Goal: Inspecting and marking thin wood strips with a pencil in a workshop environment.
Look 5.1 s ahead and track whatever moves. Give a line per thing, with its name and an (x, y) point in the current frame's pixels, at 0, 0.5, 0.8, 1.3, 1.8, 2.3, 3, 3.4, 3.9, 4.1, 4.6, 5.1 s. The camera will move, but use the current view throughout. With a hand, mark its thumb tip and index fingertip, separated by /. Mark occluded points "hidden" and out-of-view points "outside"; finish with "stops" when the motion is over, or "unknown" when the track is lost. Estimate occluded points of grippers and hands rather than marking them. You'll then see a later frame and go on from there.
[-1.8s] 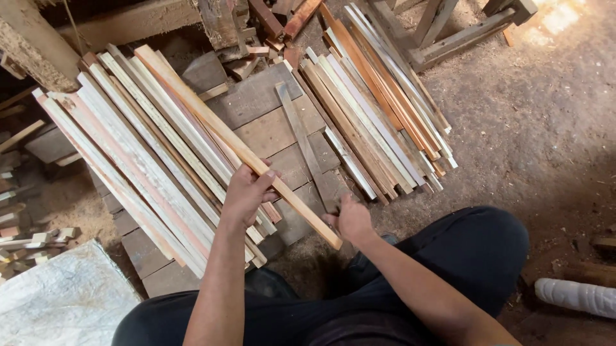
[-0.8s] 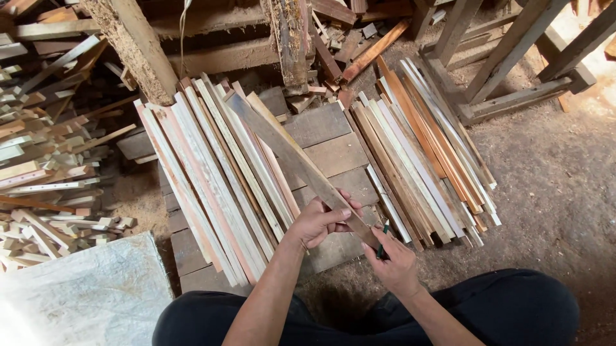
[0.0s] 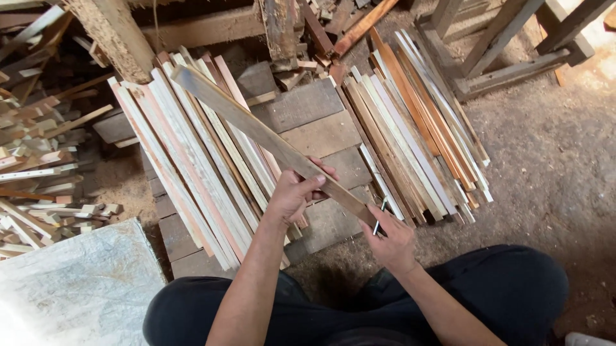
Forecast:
tan wood strip: (279, 140) (272, 129) (272, 97) (260, 93) (225, 104) (246, 108) (246, 100) (251, 105) (305, 147) (311, 142) (304, 136) (287, 133)
flat gray-brown template slat: (277, 147) (268, 135) (264, 101) (250, 98) (219, 113) (242, 117) (240, 110) (244, 114) (299, 156) (303, 149) (297, 146) (279, 141)
dark green pencil: (380, 217) (374, 213) (370, 204) (358, 179) (406, 201) (370, 194) (385, 196) (372, 195) (395, 200) (361, 179) (367, 180) (377, 195)
left hand: (324, 180)/(318, 163) (321, 178)/(316, 159) (349, 194)/(344, 172) (353, 199)/(349, 183) (325, 173)/(318, 155) (328, 179)/(322, 163) (333, 184)/(327, 166) (350, 192)/(344, 171) (338, 185)/(334, 168) (356, 200)/(352, 188) (350, 193)/(347, 180) (342, 187)/(336, 169)
right hand: (360, 220)/(369, 206) (353, 217)/(362, 201) (350, 203)/(352, 198) (353, 174)/(340, 168) (401, 195)/(389, 188) (354, 211)/(357, 192) (376, 196)/(370, 176) (343, 196)/(356, 177) (387, 201)/(384, 188) (360, 170)/(342, 168) (359, 169)/(342, 178) (354, 205)/(367, 179)

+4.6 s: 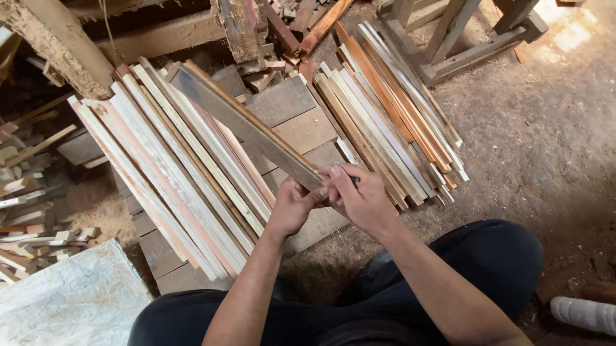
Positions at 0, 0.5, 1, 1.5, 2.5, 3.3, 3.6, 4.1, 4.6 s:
tan wood strip: (274, 138) (257, 138) (316, 173) (350, 195) (303, 169) (236, 174) (207, 158) (201, 159) (201, 159)
flat gray-brown template slat: (269, 149) (251, 146) (312, 182) (338, 199) (297, 177) (216, 210) (210, 207) (225, 201) (323, 184)
dark green pencil: (342, 176) (355, 189) (364, 174) (324, 138) (372, 188) (283, 210) (250, 198) hidden hidden
left hand: (328, 191)/(324, 178) (318, 185)/(312, 168) (321, 185)/(315, 171) (343, 207)/(338, 192) (306, 174)/(298, 164) (181, 176)/(183, 173) (173, 174)/(174, 170) (193, 171)/(196, 167) (322, 196)/(319, 193)
right hand: (332, 166)/(317, 177) (334, 202)/(344, 175) (361, 172)/(345, 167) (319, 128)/(300, 129) (368, 183)/(357, 179) (269, 208)/(271, 208) (233, 202)/(237, 199) (248, 209)/(252, 203) (326, 201)/(334, 187)

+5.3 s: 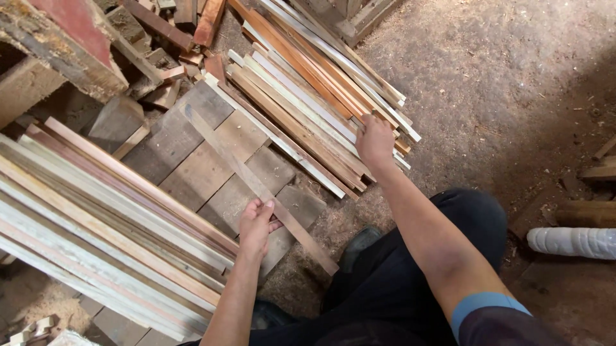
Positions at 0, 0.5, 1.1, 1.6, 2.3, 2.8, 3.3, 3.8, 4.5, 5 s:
flat gray-brown template slat: (260, 190) (255, 196) (255, 196) (255, 196) (255, 196) (256, 185) (225, 166) (188, 202) (153, 205) (106, 197)
pinkish-orange wood strip: (332, 85) (331, 85) (330, 85) (286, 134) (158, 231) (163, 233) (186, 236) (165, 237) (123, 240) (67, 227)
dark green pencil: hidden hidden hidden hidden hidden (302, 232) (311, 242) (300, 246) (307, 240) (283, 226)
left hand: (269, 202)/(267, 200) (291, 192)/(280, 181) (342, 165)/(330, 154) (288, 155)/(294, 157) (205, 238)/(194, 217) (218, 232)/(205, 220) (234, 235)/(225, 213) (253, 244)/(245, 216) (201, 237)/(182, 214) (233, 238)/(216, 213)
right hand: (360, 131)/(362, 120) (364, 134)/(369, 129) (363, 140)/(361, 138) (312, 202)/(311, 195) (276, 224)/(276, 216) (293, 253)/(303, 236) (295, 251)/(299, 225) (291, 266)/(286, 244) (287, 250)/(289, 224) (286, 222)/(277, 209)

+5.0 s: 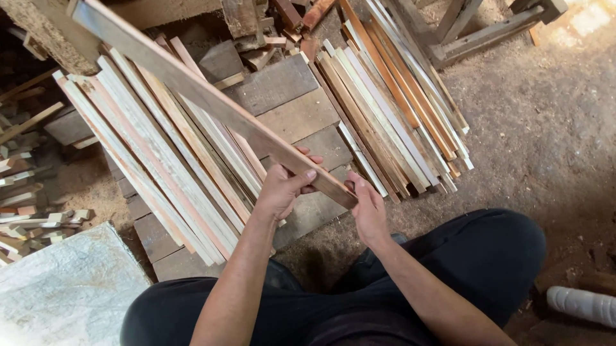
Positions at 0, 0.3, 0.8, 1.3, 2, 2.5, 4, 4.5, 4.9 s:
flat gray-brown template slat: (219, 111) (206, 108) (203, 89) (183, 103) (183, 97) (241, 132) (291, 168) (333, 188) (330, 186)
pinkish-orange wood strip: (226, 102) (212, 99) (213, 82) (190, 94) (191, 86) (248, 122) (295, 148) (345, 188) (339, 181)
dark green pencil: (350, 183) (354, 189) (338, 173) (379, 186) (367, 190) (367, 213) (359, 212) (335, 134) (330, 139)
left hand: (315, 172)/(305, 150) (303, 167)/(293, 147) (327, 183)/(317, 159) (306, 167)/(292, 145) (309, 174)/(299, 151) (294, 165)/(289, 144) (303, 168)/(296, 153) (341, 198)/(334, 184) (334, 193)/(328, 178)
right hand: (358, 177)/(347, 169) (341, 192)/(345, 174) (332, 172)/(321, 165) (368, 182)/(362, 178) (363, 188)/(351, 191) (350, 215)/(350, 207) (340, 222)/(342, 210) (330, 130)/(314, 116) (323, 131)/(306, 126)

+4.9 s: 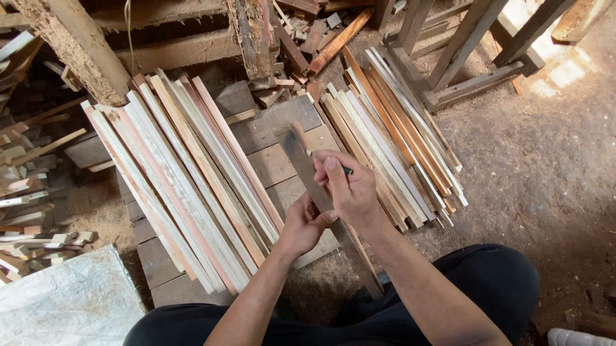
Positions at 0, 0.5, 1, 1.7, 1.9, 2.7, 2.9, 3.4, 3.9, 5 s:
flat gray-brown template slat: (331, 210) (321, 204) (273, 173) (265, 176) (298, 166) (306, 201) (305, 198) (303, 189) stops
pinkish-orange wood strip: (340, 205) (327, 197) (280, 163) (274, 167) (307, 162) (332, 201) (322, 191) (239, 160) (240, 156) (229, 148)
dark green pencil: (333, 163) (332, 183) (346, 209) (357, 232) (351, 228) (351, 234) (345, 235) hidden hidden hidden
left hand: (334, 216)/(329, 202) (327, 206)/(321, 194) (300, 189)/(291, 174) (277, 176)/(266, 167) (322, 204)/(319, 201) (320, 217)/(310, 211) (308, 208)/(305, 201) (265, 196)/(258, 181) (276, 190)/(271, 181) (324, 196)/(319, 185)
right hand: (327, 156)/(312, 151) (324, 175)/(310, 178) (339, 202)/(328, 205) (342, 234)/(340, 230) (339, 222)/(336, 226) (338, 235)/(344, 230) (332, 232)/(337, 224) (267, 198)/(267, 192) (284, 206)/(285, 203) (319, 197)/(315, 199)

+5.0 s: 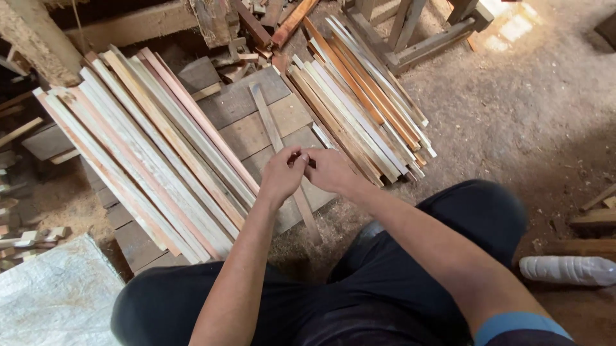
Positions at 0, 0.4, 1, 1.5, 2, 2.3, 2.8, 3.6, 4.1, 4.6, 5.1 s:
flat gray-brown template slat: (284, 161) (284, 161) (284, 161) (284, 161) (284, 161) (284, 161) (284, 161) (284, 161) (315, 129) (256, 113) (258, 116)
pale cream wood strip: hidden hidden (356, 94) (351, 95) (347, 75) (291, 81) (273, 166) (224, 122) (230, 110) (260, 96) (257, 97)
dark green pencil: hidden (318, 157) hidden hidden hidden hidden (330, 128) (303, 184) (337, 160) (337, 176) (337, 174)
left hand: (306, 158)/(301, 150) (324, 159)/(317, 148) (330, 158)/(319, 151) (329, 162)/(319, 158) (328, 162)/(321, 156) (302, 130)/(298, 120) (290, 158)/(281, 131) (252, 153)/(250, 145) (275, 153)/(269, 140) (310, 152)/(302, 138) (306, 149)/(298, 134)
right hand: (301, 161)/(298, 165) (319, 166)/(312, 161) (368, 154)/(369, 148) (362, 161)/(369, 158) (355, 130)/(349, 139) (332, 150)/(326, 177) (313, 140)/(320, 119) (293, 196)/(311, 186) (319, 168)/(329, 162) (318, 181)/(325, 163) (322, 180)/(329, 164)

